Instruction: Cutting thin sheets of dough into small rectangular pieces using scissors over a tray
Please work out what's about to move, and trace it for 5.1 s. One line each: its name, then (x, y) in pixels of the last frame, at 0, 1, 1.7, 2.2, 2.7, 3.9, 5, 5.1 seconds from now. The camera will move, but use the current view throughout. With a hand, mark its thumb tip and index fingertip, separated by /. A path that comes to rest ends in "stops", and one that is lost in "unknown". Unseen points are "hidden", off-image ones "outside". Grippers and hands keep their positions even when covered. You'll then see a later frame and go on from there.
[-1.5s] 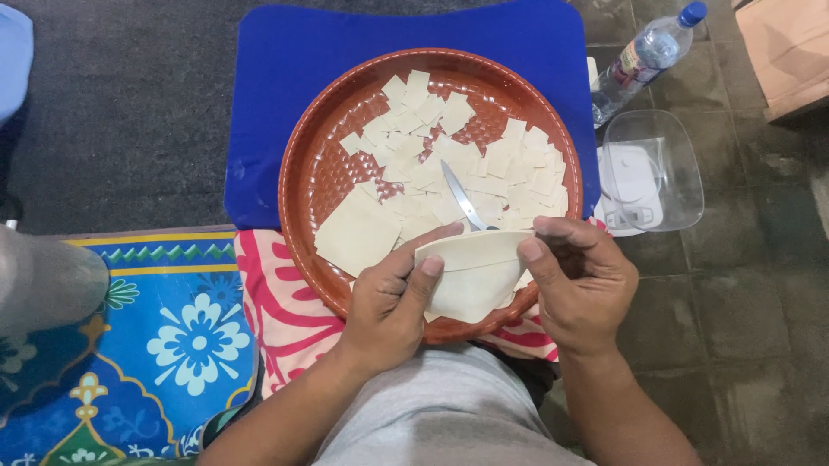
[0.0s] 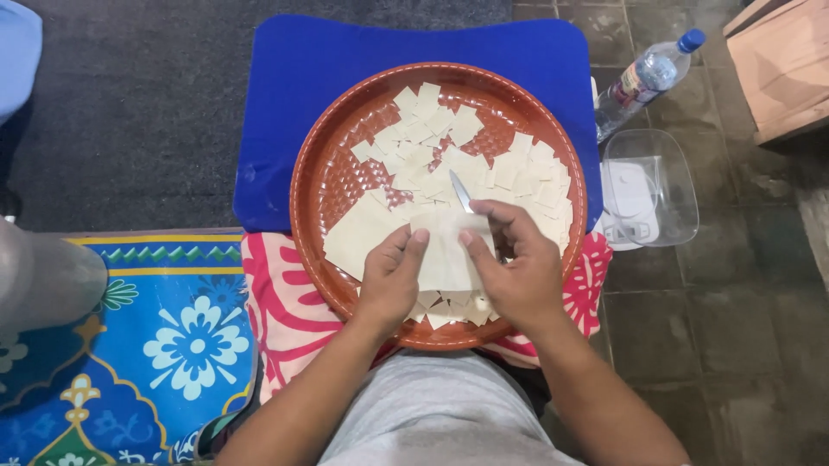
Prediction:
black-handled scissors: (468, 207) (468, 207) (468, 207) (468, 207) (468, 207) (485, 223) (501, 237) (500, 238)
bunch of thin dough sheets: (449, 251) (440, 244) (433, 239) (432, 245) (430, 241) (412, 239) (429, 217) (434, 222)
left hand: (419, 232)/(438, 233) (422, 237)/(428, 224) (377, 226)/(425, 213) (381, 236)/(424, 223) (365, 221)/(419, 212) (375, 233)/(386, 215) (391, 216)/(426, 198) (388, 224)/(439, 199)
right hand: (462, 239)/(473, 207) (449, 248)/(451, 224) (432, 263)/(441, 224) (420, 275)/(424, 233) (426, 288)/(433, 248) (491, 258)/(500, 239) (503, 275)/(511, 244) (504, 283)/(504, 249)

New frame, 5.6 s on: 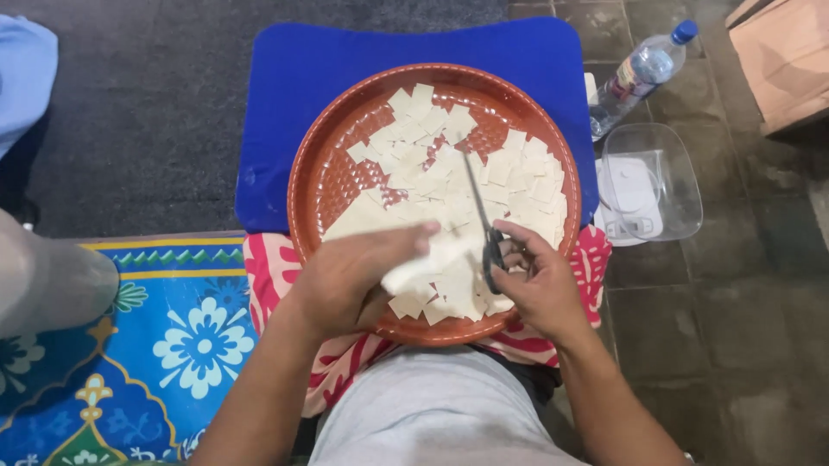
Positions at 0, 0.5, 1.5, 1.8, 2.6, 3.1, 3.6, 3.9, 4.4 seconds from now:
black-handled scissors: (488, 230) (516, 244) (490, 291) (497, 288) (498, 283) (501, 278) (504, 280) (514, 278) (528, 280)
bunch of thin dough sheets: (427, 261) (423, 175) (495, 126) (513, 138) (511, 155) (521, 148) (536, 159) (553, 181) (557, 190)
left hand: (395, 278)/(427, 243) (378, 163)/(406, 147) (443, 132)/(465, 84) (463, 140)/(491, 98) (475, 158)/(501, 124) (479, 156)/(512, 116) (492, 168)/(526, 124) (511, 190)/(540, 146) (523, 204)/(557, 165)
right hand: (487, 275)/(499, 223) (531, 294)/(489, 254) (473, 365)/(466, 300) (482, 361)/(473, 295) (478, 356)/(472, 292) (482, 347)/(478, 284) (482, 351)/(484, 288) (487, 358)/(490, 290) (499, 361)/(498, 298)

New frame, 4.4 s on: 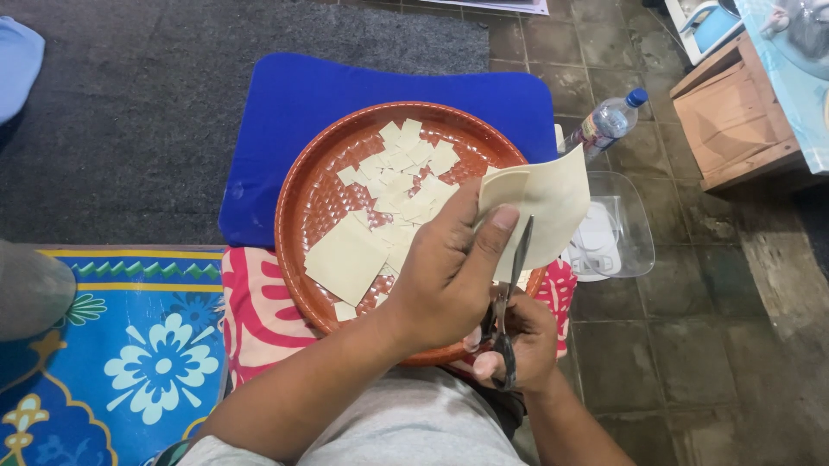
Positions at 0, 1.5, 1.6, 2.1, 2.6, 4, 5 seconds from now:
black-handled scissors: (509, 293) (515, 291) (514, 291) (506, 293) (455, 299) (496, 267) (497, 271)
bunch of thin dough sheets: (535, 211) (535, 243) (535, 243) (527, 242) (452, 249) (426, 289) (433, 293)
left hand: (507, 222)/(534, 191) (506, 241)/(534, 243) (503, 241)/(534, 243) (488, 239)/(526, 236) (427, 233)/(437, 222) (416, 280)/(419, 266) (436, 292)/(434, 286)
right hand: (481, 374)/(478, 317) (476, 339)/(487, 327) (474, 340)/(486, 328) (464, 338)/(480, 329) (431, 328)/(438, 316) (454, 295)/(472, 273) (461, 297)/(480, 271)

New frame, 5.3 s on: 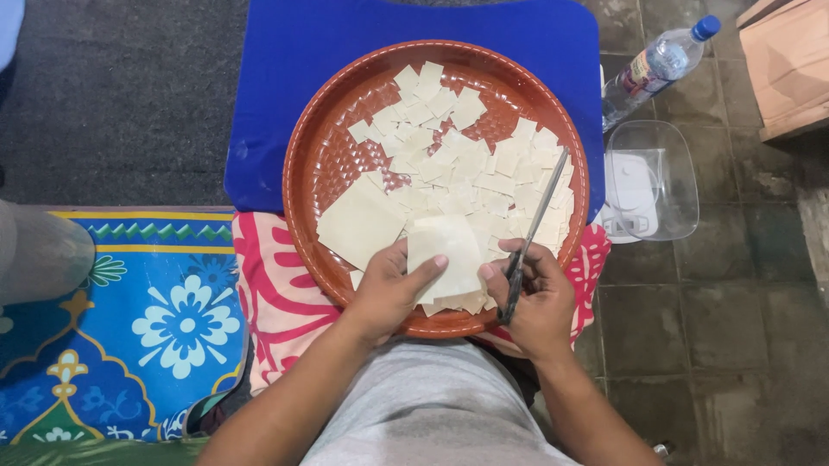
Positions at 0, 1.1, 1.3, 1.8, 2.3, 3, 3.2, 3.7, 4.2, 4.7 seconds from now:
black-handled scissors: (527, 243) (470, 300) (475, 302) (480, 292) (472, 282) (506, 249) (558, 231) (520, 225) (485, 210) (359, 143)
bunch of thin dough sheets: (447, 258) (419, 164) (435, 180) (442, 212) (423, 204) (371, 155) (421, 154) (420, 148) (265, 146) (267, 198)
narrow dough strip: hidden hidden hidden hidden hidden hidden hidden hidden (421, 220) (391, 198)
left hand: (448, 260)/(446, 250) (414, 185)/(423, 161) (425, 197)/(436, 173) (435, 208)/(443, 198) (415, 196)/(422, 190) (349, 149)/(361, 127) (401, 154)/(408, 130) (409, 148)/(420, 129) (239, 149)/(249, 123) (249, 205)/(251, 173)
right hand: (484, 273)/(505, 246) (456, 367)/(458, 328) (460, 363)/(462, 324) (461, 355)/(464, 316) (460, 328)/(464, 309) (456, 305)/(475, 276) (470, 257)/(506, 235) (448, 230)/(490, 220) (454, 231)/(473, 198) (382, 194)/(370, 159)

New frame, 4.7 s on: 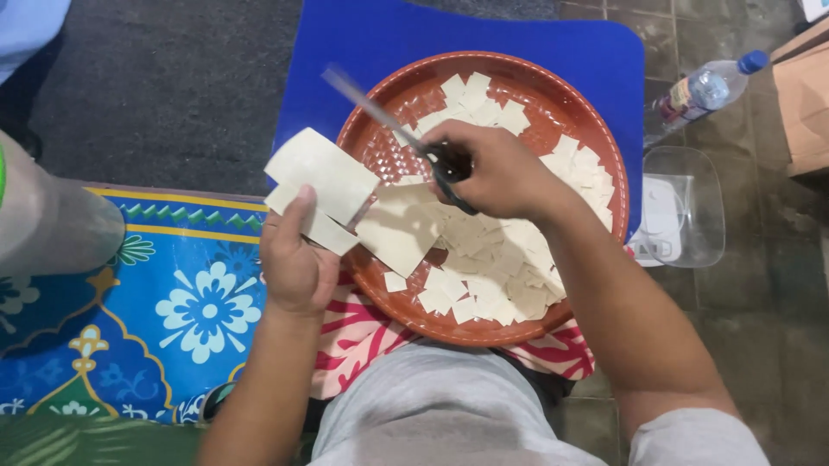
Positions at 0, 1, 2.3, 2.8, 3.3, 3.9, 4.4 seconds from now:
black-handled scissors: (414, 142) (510, 289) (522, 281) (522, 287) (522, 288) (523, 280) (527, 279)
bunch of thin dough sheets: (320, 188) (474, 169) (498, 194) (493, 190) (491, 188) (504, 202) (509, 202)
narrow dough strip: (437, 196) (382, 152) stops
left hand: (304, 192)/(307, 163) (451, 163)/(476, 160) (462, 179)/(494, 185) (468, 177)/(493, 180) (466, 177)/(492, 175) (485, 188)/(507, 186) (490, 188)/(510, 188)
right hand: (431, 192)/(422, 158) (507, 350)/(501, 319) (509, 342)/(509, 309) (513, 352)/(506, 313) (511, 351)/(506, 315) (509, 346)/(503, 311) (513, 343)/(505, 306)

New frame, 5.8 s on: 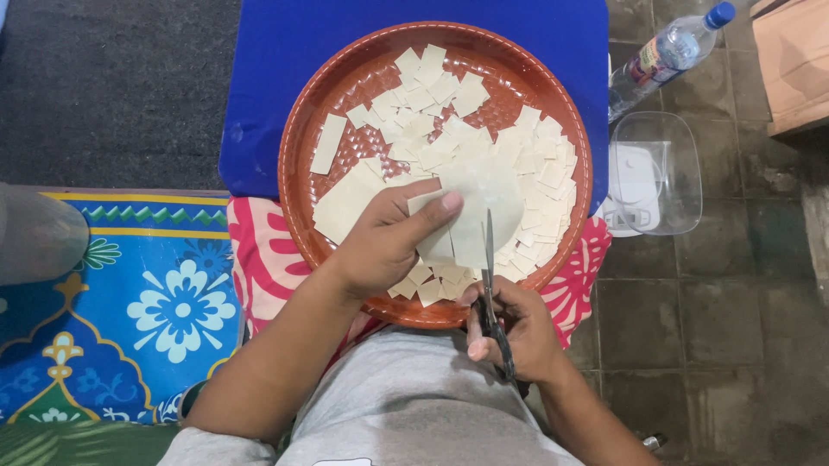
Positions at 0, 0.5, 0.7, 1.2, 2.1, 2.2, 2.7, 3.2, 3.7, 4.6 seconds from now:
black-handled scissors: (488, 281) (492, 280) (493, 283) (498, 282) (467, 260) (476, 267) (551, 250) (588, 209) (641, 244) (504, 252)
bunch of thin dough sheets: (469, 214) (475, 223) (476, 226) (481, 240) (437, 211) (435, 211) (446, 227) (468, 244) (469, 201) (461, 170)
left hand: (448, 202)/(459, 223) (455, 211)/(481, 223) (457, 213)/(482, 227) (461, 227)/(475, 258) (414, 178)/(427, 179) (414, 176)/(429, 179) (456, 229)/(452, 204) (477, 270)/(474, 245) (447, 201)/(453, 182) (457, 188)/(454, 156)
right hand: (467, 354)/(464, 304) (466, 347)/(467, 297) (464, 350)/(464, 300) (470, 351)/(475, 318) (456, 297)/(457, 302) (467, 306)/(466, 305) (527, 299)/(523, 274) (501, 234)/(537, 214) (519, 236)/(572, 219) (461, 318)/(465, 263)

